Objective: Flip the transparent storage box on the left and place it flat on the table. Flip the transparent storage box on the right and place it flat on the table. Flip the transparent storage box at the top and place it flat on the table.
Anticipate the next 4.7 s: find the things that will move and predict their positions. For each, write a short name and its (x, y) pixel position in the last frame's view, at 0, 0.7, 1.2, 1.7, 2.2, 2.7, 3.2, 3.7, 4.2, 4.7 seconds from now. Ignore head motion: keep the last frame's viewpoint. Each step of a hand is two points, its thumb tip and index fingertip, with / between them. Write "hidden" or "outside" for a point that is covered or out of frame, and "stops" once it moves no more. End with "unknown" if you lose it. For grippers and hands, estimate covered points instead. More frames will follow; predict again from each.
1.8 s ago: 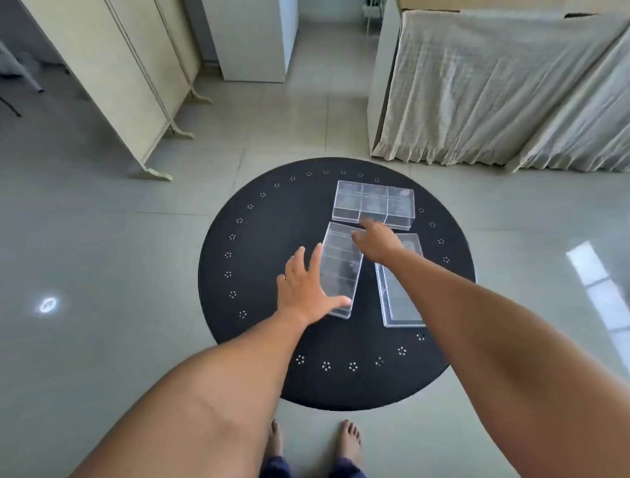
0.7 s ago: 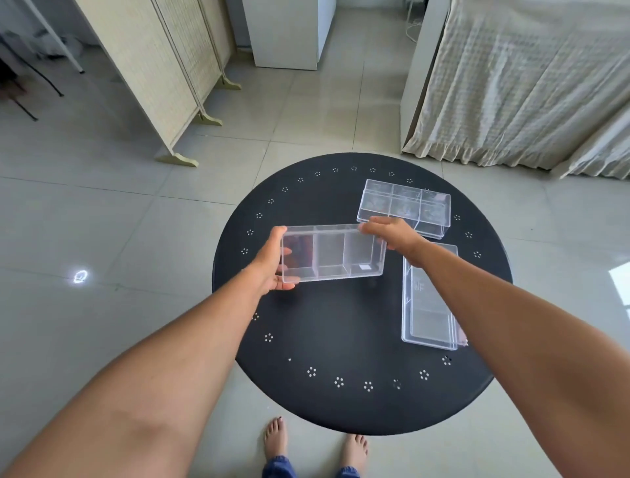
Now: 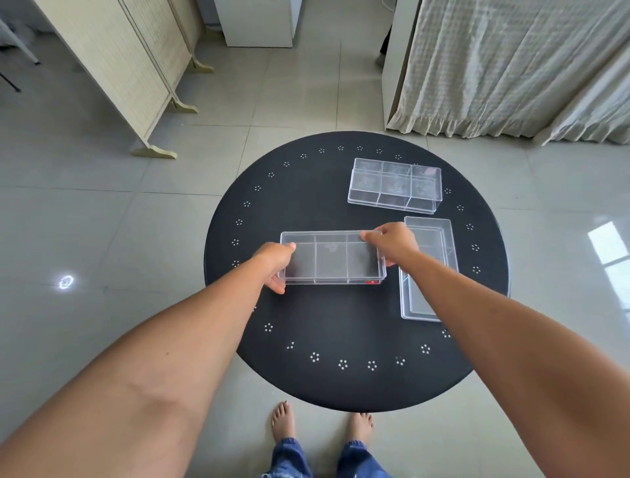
clear three-compartment plastic box: (429, 268) (429, 268) (453, 263) (464, 233) (444, 249) (445, 256) stops
clear three-compartment plastic box: (396, 185) (396, 185) (396, 185) (396, 185) (396, 185) (396, 185) (396, 185) (395, 182) (395, 173) (397, 158)
left hand: (295, 244)/(280, 257) (402, 233)/(397, 212) (444, 214)/(428, 211) (435, 218)/(424, 211) (416, 243)/(393, 235) (414, 255)/(390, 246) (400, 198)/(393, 196) (372, 200)/(343, 165) (381, 161)/(360, 159) (365, 147)/(358, 156)
right hand: (364, 235)/(375, 248) (401, 281)/(456, 254) (456, 296)/(476, 279) (539, 219)/(501, 251) (485, 236)/(490, 259) (485, 244)/(497, 263) (485, 214)/(495, 210) (412, 193)/(438, 181) (408, 181)/(435, 167) (421, 168)/(435, 145)

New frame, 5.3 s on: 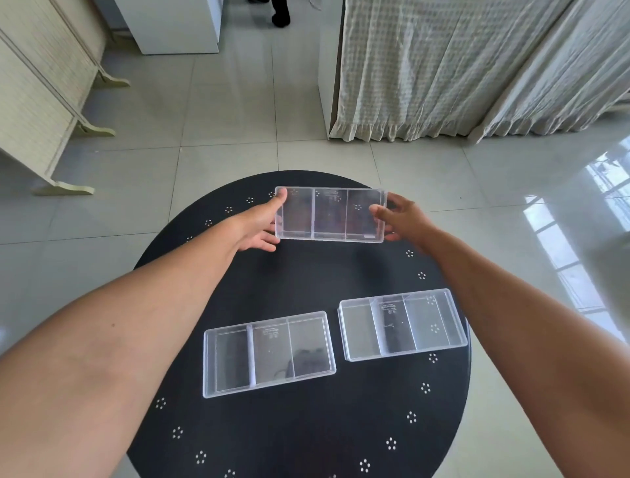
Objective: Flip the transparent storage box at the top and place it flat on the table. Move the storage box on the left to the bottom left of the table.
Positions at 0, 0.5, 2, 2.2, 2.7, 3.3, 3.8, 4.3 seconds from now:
clear three-compartment plastic box: (269, 354) (269, 354) (269, 354) (270, 352) (236, 361) (169, 386) (170, 387) (164, 393)
clear three-compartment plastic box: (330, 214) (335, 218) (338, 225) stops
left hand: (287, 190)/(282, 224) (300, 223)/(286, 235) (214, 353)/(190, 330) (218, 365)/(194, 345) (175, 369)/(177, 360) (116, 391)/(115, 385) (120, 393)/(125, 377) (111, 377)/(94, 343)
right hand: (370, 207)/(369, 204) (382, 211)/(385, 225) (328, 322)/(325, 298) (320, 331)/(327, 306) (289, 350)/(281, 345) (232, 367)/(221, 360) (237, 373)/(227, 357) (242, 353)/(259, 321)

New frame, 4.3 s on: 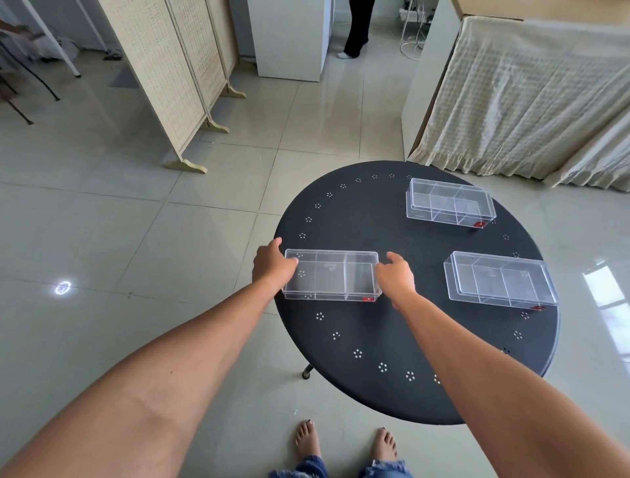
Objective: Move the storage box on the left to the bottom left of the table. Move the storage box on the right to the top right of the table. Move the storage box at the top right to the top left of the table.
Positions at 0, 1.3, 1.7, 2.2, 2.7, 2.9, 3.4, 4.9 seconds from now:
clear three-compartment plastic box: (500, 281) (474, 254) (388, 208) (332, 218) (330, 224) stops
clear three-compartment plastic box: (451, 203) (451, 203) (451, 203) (451, 203) (451, 203) (451, 203) (451, 203) (362, 182)
left hand: (293, 259)/(278, 239) (440, 247)/(440, 245) (353, 198)/(350, 192) (292, 220)/(293, 214) (292, 228)/(290, 213) (291, 227)/(291, 213) (321, 191)/(320, 180) (326, 184)/(319, 177)
right hand: (381, 265)/(389, 252) (521, 266)/(515, 272) (434, 224)/(433, 228) (375, 228)/(377, 225) (375, 235)/(370, 233) (373, 231)/(365, 223) (410, 205)/(414, 199) (398, 188)/(390, 188)

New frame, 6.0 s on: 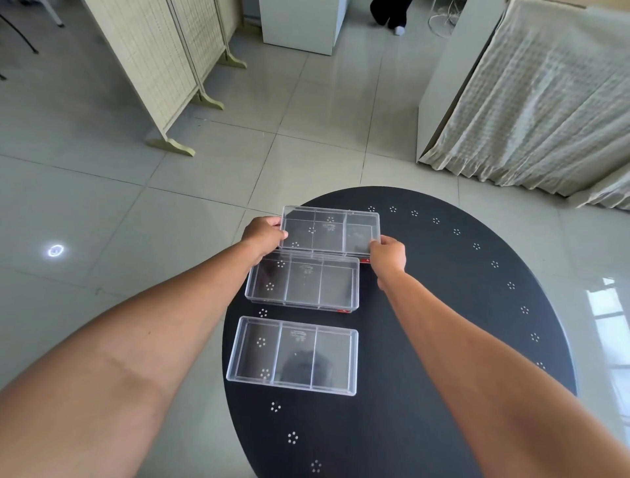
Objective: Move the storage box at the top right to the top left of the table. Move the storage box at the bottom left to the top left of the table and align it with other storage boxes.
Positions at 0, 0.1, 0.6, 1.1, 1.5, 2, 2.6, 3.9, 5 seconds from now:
clear three-compartment plastic box: (293, 355) (293, 355) (293, 355) (293, 355) (293, 355) (293, 355) (293, 355) (293, 355) (323, 347)
clear three-compartment plastic box: (303, 282) (303, 282) (303, 282) (303, 282) (303, 282) (305, 282) (325, 284) stops
left hand: (284, 236)/(279, 223) (284, 235)/(279, 222) (282, 237)/(278, 225) (281, 234)/(277, 223) (277, 236)/(267, 222) (262, 269)/(248, 261) (275, 279)/(273, 263) (273, 289)/(260, 268) (273, 341)/(269, 319)
right hand: (377, 248)/(367, 248) (376, 247)/(367, 249) (378, 254)/(363, 247) (377, 255)/(363, 249) (376, 249)/(392, 246) (357, 283)/(365, 292) (382, 302)/(363, 292) (369, 298)/(386, 292) (377, 366)/(366, 369)

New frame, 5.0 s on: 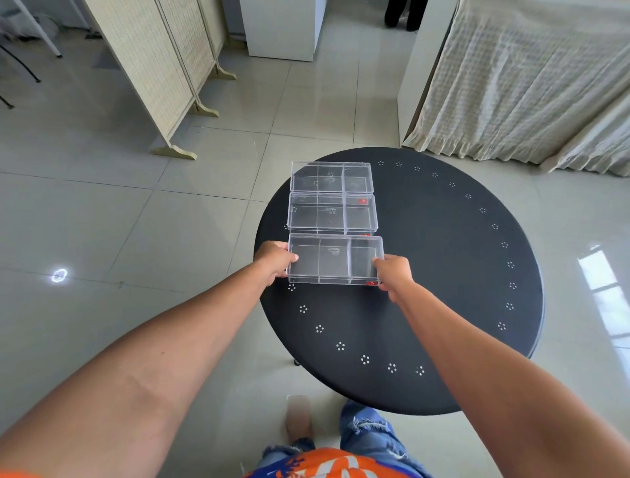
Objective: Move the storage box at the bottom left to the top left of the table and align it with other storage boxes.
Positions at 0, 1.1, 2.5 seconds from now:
left hand: (295, 259)/(290, 248) (289, 255)/(284, 241) (288, 254)/(279, 237)

